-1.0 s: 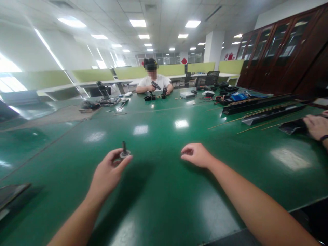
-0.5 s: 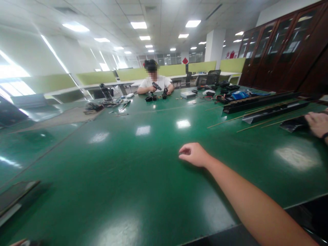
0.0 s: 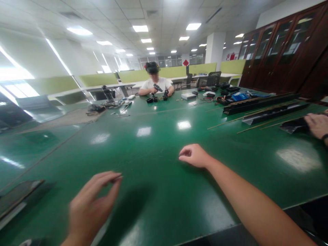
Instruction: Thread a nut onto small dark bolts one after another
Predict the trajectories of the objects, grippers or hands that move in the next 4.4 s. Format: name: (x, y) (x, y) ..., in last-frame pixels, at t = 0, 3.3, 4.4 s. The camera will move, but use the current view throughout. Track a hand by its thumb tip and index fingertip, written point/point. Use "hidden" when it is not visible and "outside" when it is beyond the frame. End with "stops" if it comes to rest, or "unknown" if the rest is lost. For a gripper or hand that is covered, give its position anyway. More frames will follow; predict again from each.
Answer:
dark bolt with round metal head: (31, 243) (107, 161) (164, 155)
left hand: (129, 178)/(131, 174) (123, 158)/(116, 149) (167, 159)/(166, 153)
right hand: (180, 159)/(180, 158) (178, 164)/(179, 162) (178, 159)/(175, 152)

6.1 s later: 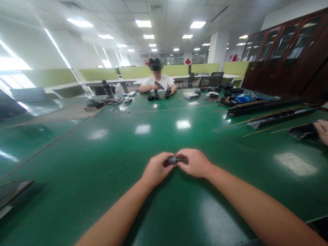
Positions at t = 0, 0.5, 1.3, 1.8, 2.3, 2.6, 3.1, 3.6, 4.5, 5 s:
dark bolt with round metal head: (174, 160) (173, 160) (172, 160) (172, 160) (171, 160) (170, 159) (169, 158) (168, 158) (120, 171) (86, 197)
left hand: (174, 164)/(175, 158) (175, 164)/(174, 158) (173, 164)/(174, 158) (172, 164)/(173, 157) (172, 163)/(172, 157) (171, 162)/(172, 156) (170, 162)/(171, 155) (170, 162)/(169, 154) (127, 176)/(120, 169) unknown

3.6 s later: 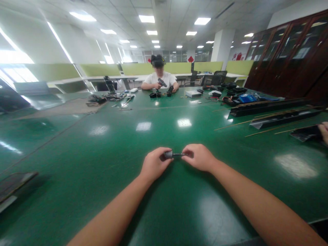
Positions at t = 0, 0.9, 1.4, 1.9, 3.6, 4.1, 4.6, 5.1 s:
dark bolt with round metal head: (170, 155) (122, 166) (88, 190) outside outside (61, 194) (91, 164) (171, 157)
left hand: (171, 159)/(171, 151) (129, 171)/(122, 164) unknown
right hand: (184, 158)/(183, 156) (184, 158)/(183, 156) (182, 161)/(181, 159) (180, 163)/(180, 161) (179, 171)/(179, 169) (179, 171)/(180, 170) (179, 171)/(179, 168) (183, 161)/(180, 156)

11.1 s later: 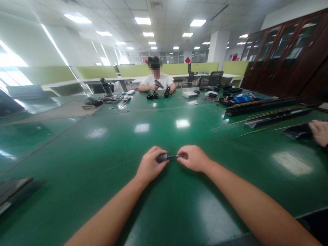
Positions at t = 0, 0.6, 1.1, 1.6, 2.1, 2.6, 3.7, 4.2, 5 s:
dark bolt with round metal head: (165, 157) (164, 157) (159, 149) (87, 175) (65, 196) (17, 243) (17, 243) (105, 190) (161, 155)
left hand: (167, 160)/(168, 154) (166, 159)/(167, 153) (164, 152)/(160, 147) (106, 168)/(100, 168) unknown
right hand: (179, 159)/(179, 157) (180, 158)/(179, 156) (181, 156)/(180, 155) (180, 157)/(179, 155) (180, 157)/(179, 155) (178, 163)/(179, 161) (178, 168)/(177, 166) (178, 169)/(177, 166) (180, 164)/(175, 153)

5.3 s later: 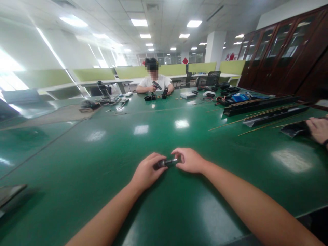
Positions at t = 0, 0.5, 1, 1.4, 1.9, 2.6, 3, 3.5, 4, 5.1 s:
right hand: (178, 166)/(172, 156) (177, 166)/(171, 158) (177, 166)/(172, 160) (176, 164)/(172, 156) (175, 166)/(172, 159) (173, 167)/(170, 163) (173, 165)/(169, 163) (173, 165)/(170, 163) (173, 164)/(170, 163) (174, 165)/(172, 163)

